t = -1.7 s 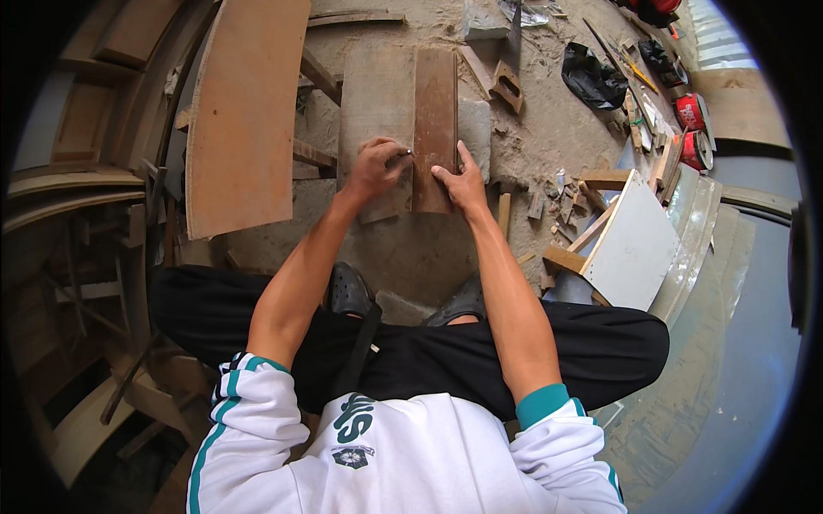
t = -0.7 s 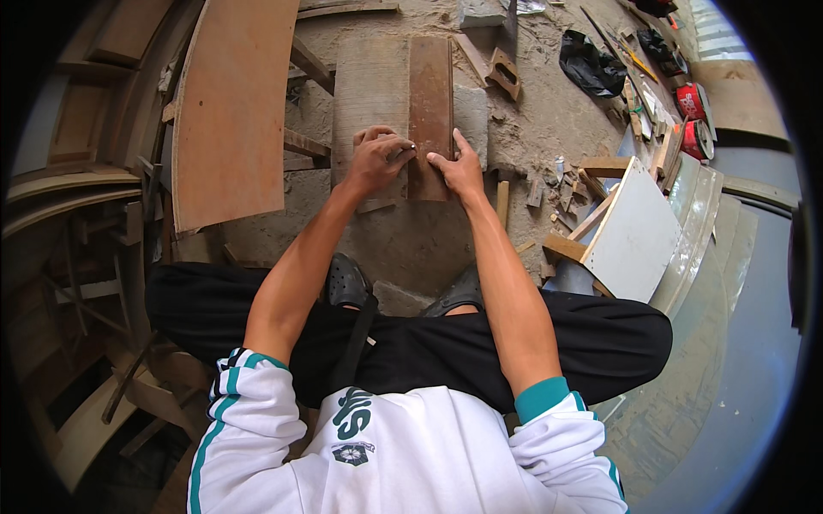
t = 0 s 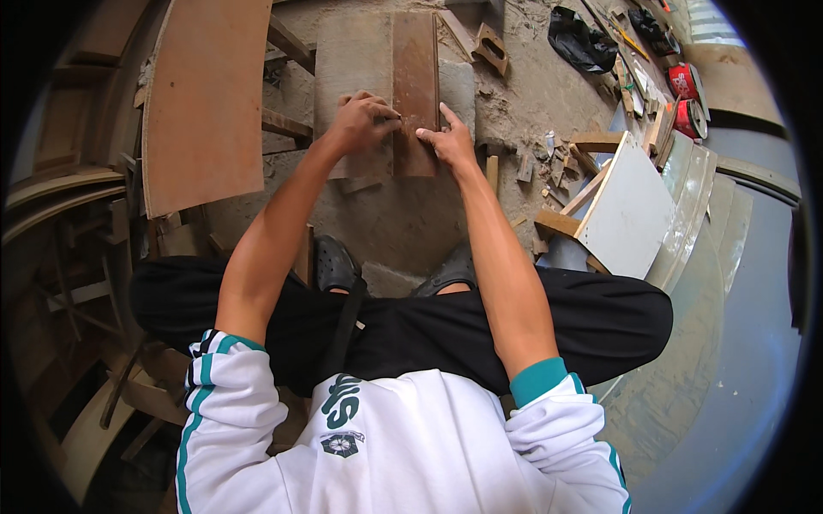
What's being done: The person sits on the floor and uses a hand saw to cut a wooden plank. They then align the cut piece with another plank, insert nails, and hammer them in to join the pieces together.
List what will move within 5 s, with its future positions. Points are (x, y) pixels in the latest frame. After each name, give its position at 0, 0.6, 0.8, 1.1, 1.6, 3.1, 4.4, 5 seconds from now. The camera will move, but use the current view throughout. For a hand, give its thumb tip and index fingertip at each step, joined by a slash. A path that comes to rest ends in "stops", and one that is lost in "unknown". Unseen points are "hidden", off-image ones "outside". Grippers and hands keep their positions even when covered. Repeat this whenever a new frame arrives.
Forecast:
small metal nail: (400, 118) (400, 120) (395, 122) (398, 120) (398, 120) (399, 126) (411, 132) (404, 134)
right hand: (415, 133)/(440, 106) (416, 133)/(438, 113) (413, 133)/(431, 121) (415, 133)/(434, 121) (416, 133)/(434, 121) (404, 131)/(402, 123) (419, 135)/(418, 129) (412, 137)/(411, 133)

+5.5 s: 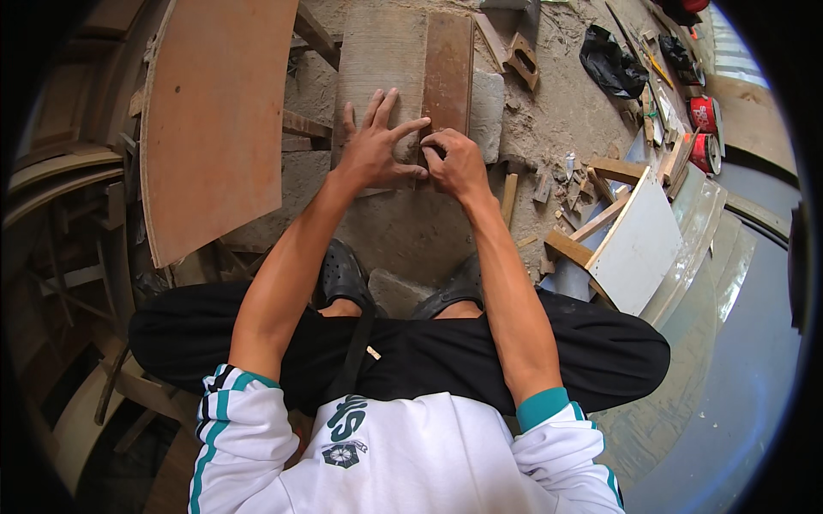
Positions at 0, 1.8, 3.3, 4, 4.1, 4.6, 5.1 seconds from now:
left hand: (423, 177)/(426, 122) (422, 176)/(425, 121) (447, 221)/(451, 196) (409, 193)/(416, 121) stops
right hand: (428, 147)/(425, 143) (443, 150)/(440, 146) (460, 147)/(470, 138) (447, 157)/(465, 135) stops

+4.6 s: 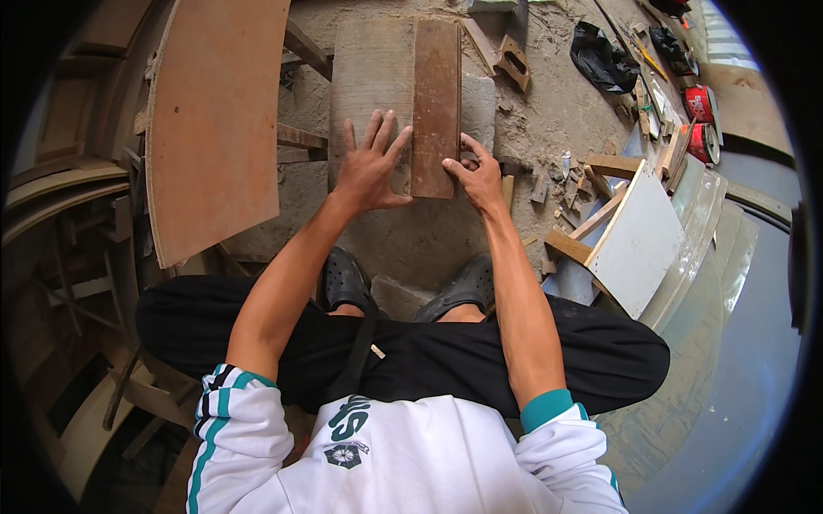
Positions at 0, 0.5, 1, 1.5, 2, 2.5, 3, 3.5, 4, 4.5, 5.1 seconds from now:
left hand: (404, 197)/(410, 127) (410, 198)/(408, 127) (417, 174)/(406, 123) (418, 172)/(398, 118) unknown
right hand: (444, 162)/(460, 138) (442, 162)/(461, 136) (466, 139)/(467, 128) (430, 144)/(434, 138) (431, 144)/(432, 139) (433, 149)/(427, 136) (437, 156)/(421, 139) (522, 152)/(526, 148) (490, 205)/(512, 200) (499, 195)/(510, 205) (440, 162)/(420, 156)

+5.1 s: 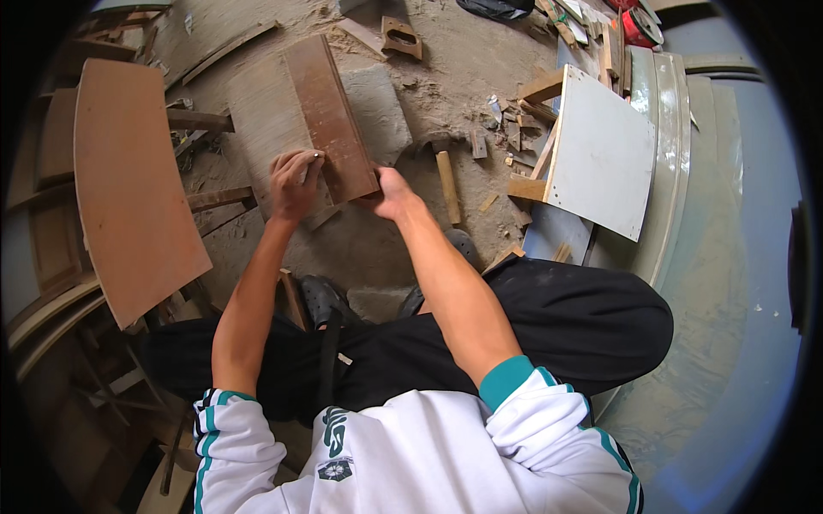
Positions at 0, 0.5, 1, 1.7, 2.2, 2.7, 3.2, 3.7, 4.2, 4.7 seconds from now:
claw hammer with wooden handle: (446, 173) (446, 173) (446, 173) (446, 173) (449, 169) (452, 166) (454, 162) (400, 146) (336, 174) (338, 169)
small metal nail: (321, 154) (316, 158) (320, 155) (331, 150) (328, 150) (332, 148) (335, 149) (332, 152) (337, 152) (337, 148)
right hand: (368, 161)/(348, 164) (355, 176)/(337, 171) (364, 163)/(343, 165) (385, 145)/(357, 154) (380, 129)/(370, 149) (396, 127)/(392, 150) (449, 178)/(468, 167) (392, 145)/(410, 166) (344, 181)/(367, 188) (344, 174)/(364, 175)

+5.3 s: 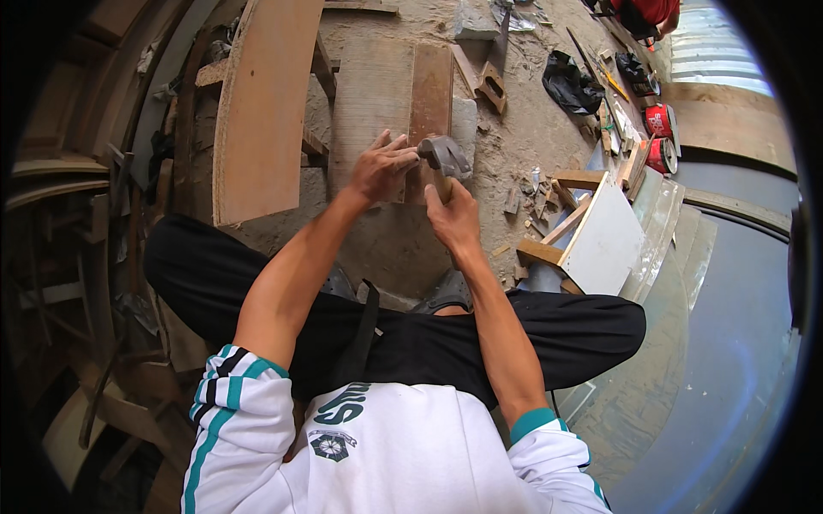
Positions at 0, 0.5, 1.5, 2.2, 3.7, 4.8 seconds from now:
claw hammer with wooden handle: (441, 177) (438, 182) (462, 162) stops
left hand: (414, 163)/(417, 157) (415, 164)/(423, 153) (410, 123)/(413, 108) (424, 124)/(422, 99) (413, 148)/(417, 119) (414, 202)/(413, 136)
right hand: (431, 185)/(438, 190) (427, 192)/(435, 197) (436, 171)/(449, 173) (437, 178)/(447, 171) (439, 180)/(447, 165) (436, 176)/(449, 180)

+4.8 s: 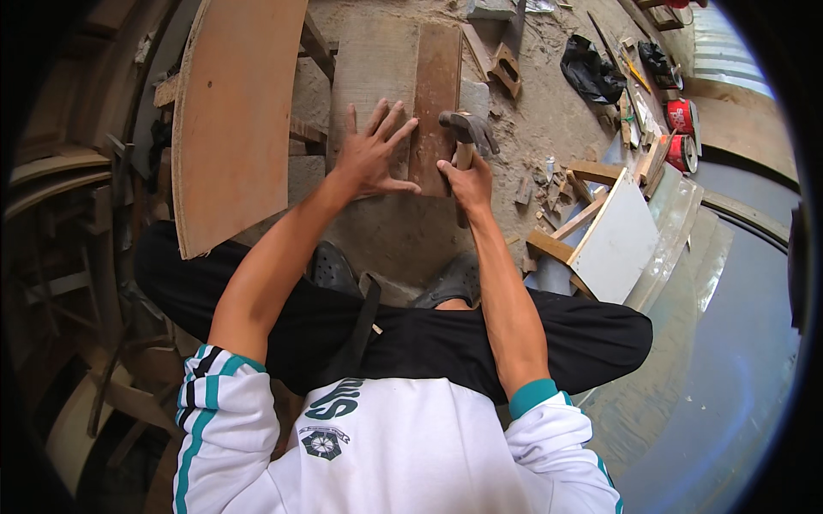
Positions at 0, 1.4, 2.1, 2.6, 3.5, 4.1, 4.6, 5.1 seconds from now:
claw hammer with wooden handle: (464, 152) (459, 170) (450, 174) (471, 167) (442, 175) (457, 169) (440, 172) (444, 165)
left hand: (416, 190)/(416, 119) (422, 179)/(423, 127) (423, 178)/(423, 127) (422, 179)/(423, 129) (420, 177)/(424, 126) stops
right hand: (442, 162)/(455, 166) (441, 168)/(446, 171) (437, 183)/(442, 181) (453, 162)/(457, 158) (434, 185)/(438, 181) (440, 171)/(443, 168) (433, 183)/(438, 178) (437, 177)/(440, 171)

